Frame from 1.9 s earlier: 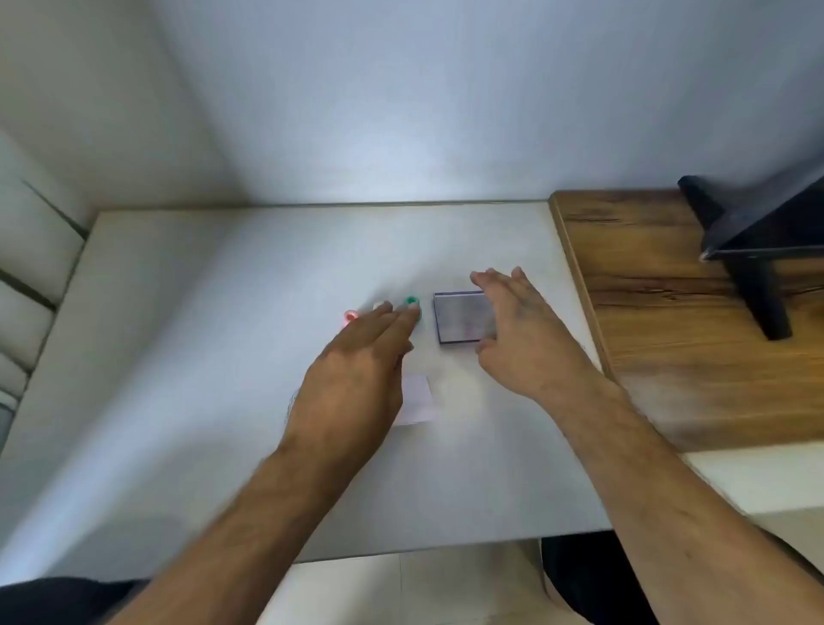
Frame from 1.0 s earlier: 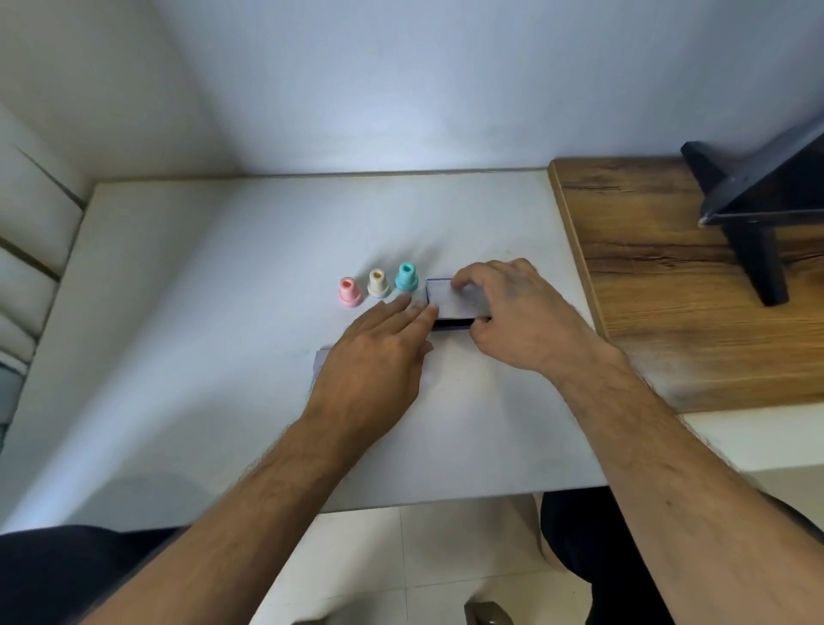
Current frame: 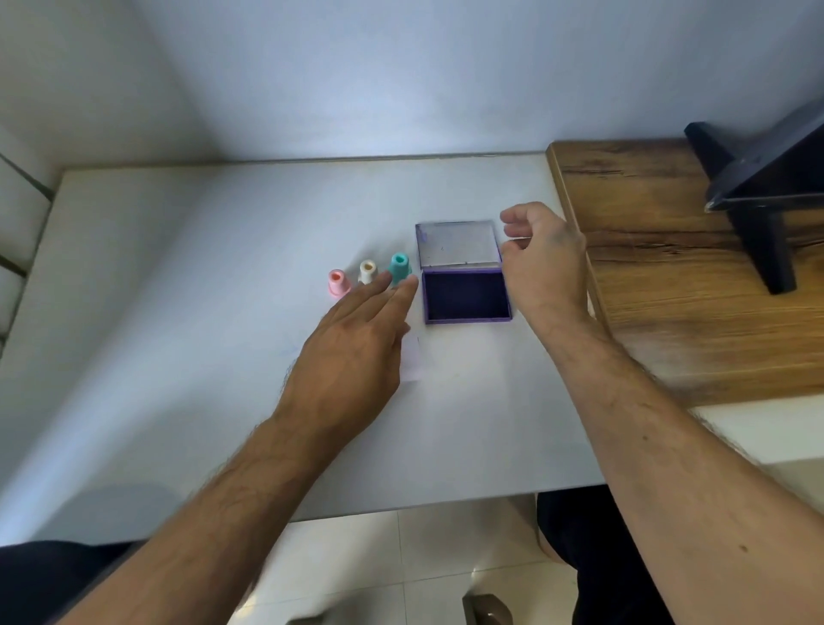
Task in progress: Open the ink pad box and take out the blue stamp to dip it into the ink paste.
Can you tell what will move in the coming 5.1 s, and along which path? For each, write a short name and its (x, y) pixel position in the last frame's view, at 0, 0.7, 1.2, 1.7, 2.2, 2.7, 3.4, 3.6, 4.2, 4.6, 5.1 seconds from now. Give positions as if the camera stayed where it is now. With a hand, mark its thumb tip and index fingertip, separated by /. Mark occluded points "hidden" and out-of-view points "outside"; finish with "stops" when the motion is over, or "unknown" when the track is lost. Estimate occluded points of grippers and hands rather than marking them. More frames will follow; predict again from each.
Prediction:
blue stamp: (399, 265) (398, 271) (390, 254) (374, 257) (374, 253) (379, 253) (394, 264) (402, 263) (470, 287) (464, 296) (461, 293)
blue stamp cap: hidden hidden (381, 262) (362, 261) (329, 251) (300, 300) (303, 302) stops
left hand: (401, 323)/(410, 269) (347, 294)/(366, 254) (378, 294)/(361, 244) (372, 274)/(356, 237) (352, 266)/(324, 240) (299, 303)/(299, 263) (317, 263)/(336, 245) (349, 265)/(361, 249) (379, 313)/(392, 284) (370, 312)/(388, 289) (360, 312)/(380, 288)
right hand: (517, 240)/(508, 210) (404, 277)/(401, 242) (395, 240)/(400, 229) (382, 242)/(375, 251) (387, 258)/(377, 244) (390, 260)/(385, 246) (397, 283)/(393, 249) (411, 287)/(405, 250) (468, 279)/(471, 257) (473, 292)/(470, 282) (466, 291)/(468, 273)

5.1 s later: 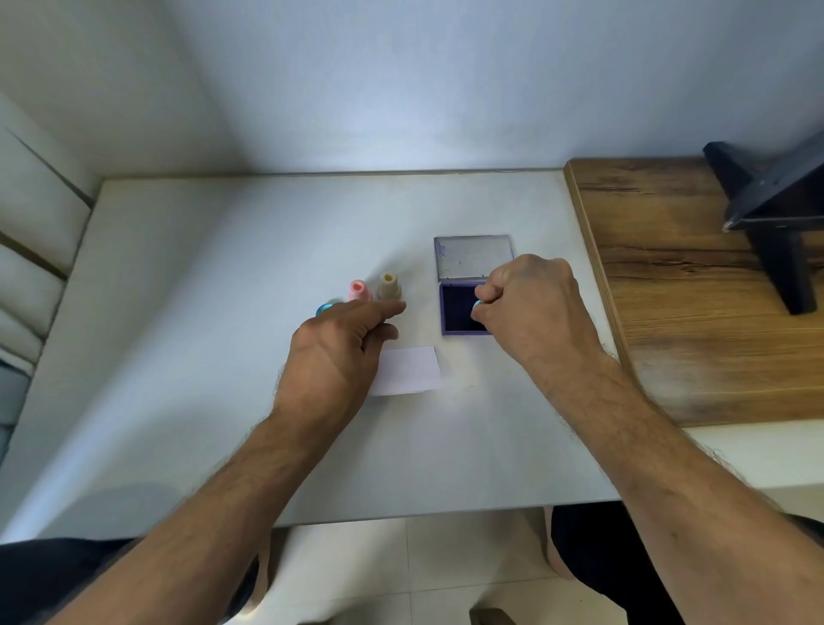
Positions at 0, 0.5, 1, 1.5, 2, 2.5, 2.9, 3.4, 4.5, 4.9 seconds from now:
blue stamp: (478, 305) (478, 311) (365, 332) (344, 350) (336, 359) (328, 358) (326, 359) (325, 363) (370, 311) (377, 310)
left hand: (380, 322)/(399, 300) (335, 310)/(368, 286) (316, 355)/(310, 322) (331, 379)/(325, 349) (335, 381)/(325, 356) (333, 383)/(327, 356) (333, 390)/(328, 356) (332, 393)/(327, 359) (341, 392)/(323, 359) (311, 326)/(313, 305)
right hand: (482, 304)/(485, 286) (479, 309)/(484, 286) (377, 324)/(377, 316) (347, 335)/(357, 316) (324, 354)/(336, 325) (323, 356)/(329, 342) (324, 358)/(328, 346) (325, 362)/(321, 345) (378, 301)/(382, 293) (384, 304)/(384, 293)

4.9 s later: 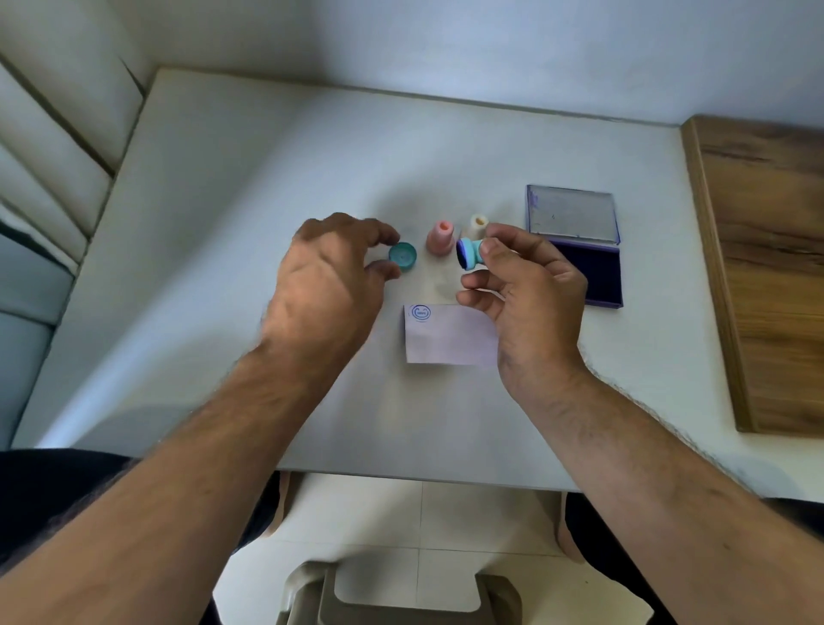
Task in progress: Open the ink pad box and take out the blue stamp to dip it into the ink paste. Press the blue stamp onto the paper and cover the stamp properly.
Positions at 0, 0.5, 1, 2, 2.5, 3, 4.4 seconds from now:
blue stamp: (471, 254) (471, 270) (458, 254) (453, 256) (456, 254) (448, 261) (411, 247)
blue stamp cap: (402, 255) (396, 270) (426, 259) (439, 250) (437, 253) (430, 260) (402, 260)
left hand: (391, 262)/(395, 239) (393, 275)/(400, 250) (429, 268)/(430, 203) (440, 259)/(432, 200) (428, 247)/(439, 234) (430, 269)/(434, 240) (415, 265)/(409, 238)
right hand: (482, 247)/(482, 234) (482, 267)/(478, 245) (475, 242)/(468, 238) (465, 255)/(456, 244) (459, 264)/(461, 241) (454, 275)/(454, 248) (470, 231)/(454, 257)

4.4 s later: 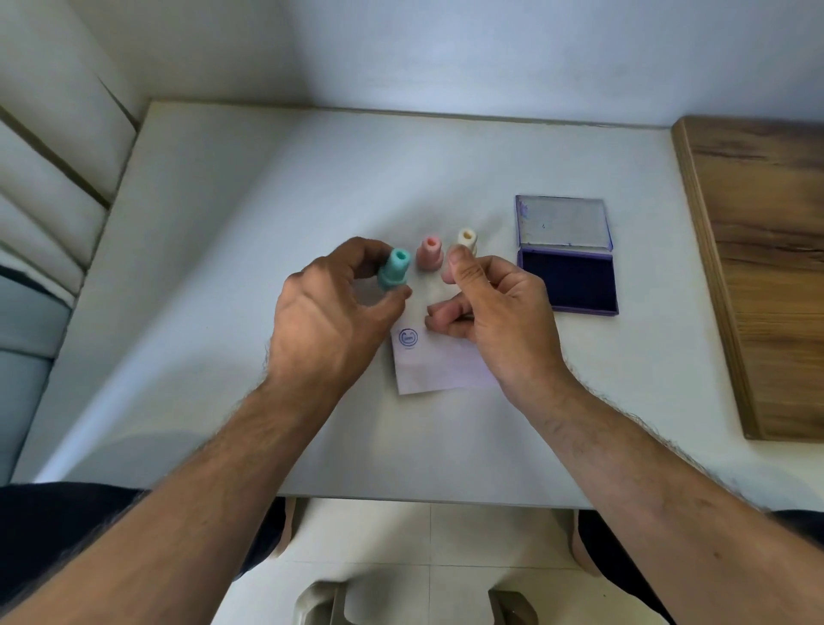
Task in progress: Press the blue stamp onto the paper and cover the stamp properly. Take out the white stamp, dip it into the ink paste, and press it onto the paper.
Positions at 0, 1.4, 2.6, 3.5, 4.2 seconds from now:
white stamp: (465, 240) (463, 246) (448, 249) (445, 257) (464, 236)
white stamp cap: hidden hidden (436, 249) (433, 257) (414, 236)
left hand: (402, 283)/(394, 256) (425, 252)/(425, 256) (443, 267)/(430, 219) (440, 273)/(433, 230) (437, 257)/(423, 212)
right hand: (453, 248)/(440, 273) (481, 226)/(480, 230) (461, 235)/(446, 241) (455, 227)/(444, 263) (475, 226)/(465, 230)

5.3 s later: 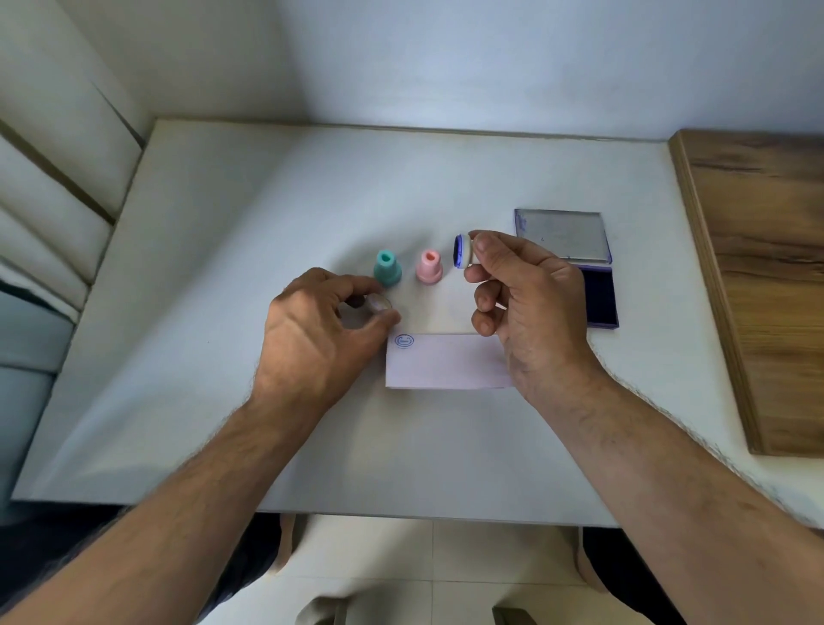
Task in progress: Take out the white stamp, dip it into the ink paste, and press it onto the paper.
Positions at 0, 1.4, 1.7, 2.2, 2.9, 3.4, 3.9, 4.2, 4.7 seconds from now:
white stamp: (465, 251) (558, 260) (570, 288) (568, 301) (570, 299) (569, 297) (531, 271) (519, 271) (506, 299)
left hand: (392, 303)/(387, 282) (523, 358)/(499, 323) (518, 370)/(495, 332) (513, 363)/(490, 332) (497, 363)/(479, 331) (497, 363)/(478, 328) (482, 370)/(467, 339) (480, 360)/(461, 332) (478, 357)/(463, 319)
right hand: (477, 241)/(468, 244) (575, 253)/(568, 245) (569, 278)/(567, 271) (567, 280)/(576, 271) (569, 285)/(575, 265) (569, 284)/(575, 266) (548, 264)/(541, 256) (517, 278)/(503, 255) (499, 295)/(487, 268)

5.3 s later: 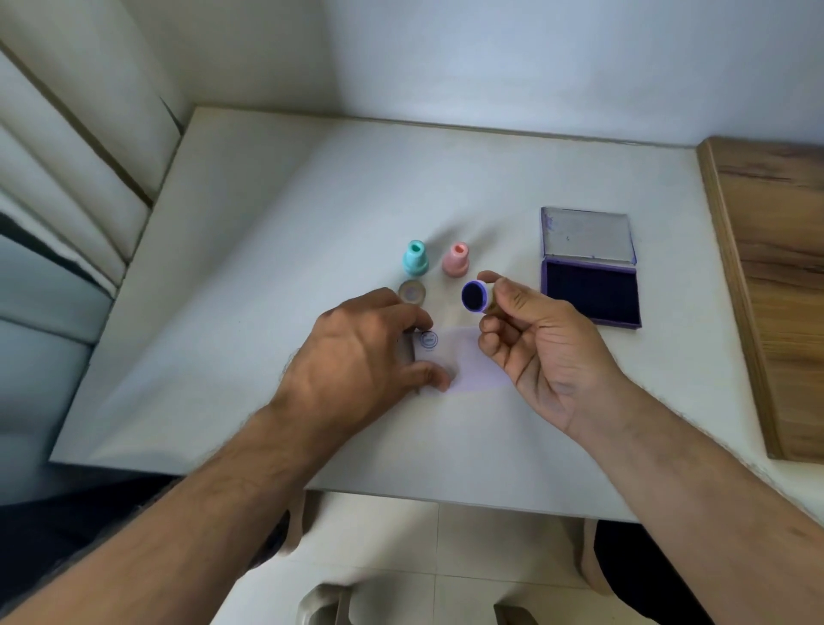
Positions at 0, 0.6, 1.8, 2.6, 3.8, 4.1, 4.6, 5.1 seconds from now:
white stamp: (479, 296) (459, 326) hidden (459, 319) (473, 285) (476, 265) (476, 263) (482, 258)
white stamp cap: (412, 291) (412, 291) (412, 291) hidden (412, 294) (413, 288) (437, 288) (442, 268)
left hand: (456, 375)/(435, 326) (447, 369)/(424, 331) (445, 370)/(423, 332) (443, 372)/(423, 328) (431, 300)/(410, 279) (418, 289)/(415, 277) (445, 296)/(444, 272) (467, 288)/(448, 259)
right hand: (492, 284)/(473, 279) (450, 321)/(461, 295) (446, 329)/(451, 309) (461, 309)/(468, 290) (488, 280)/(484, 271) (491, 265)/(483, 256) (497, 261)/(482, 253) (502, 256)/(488, 247)

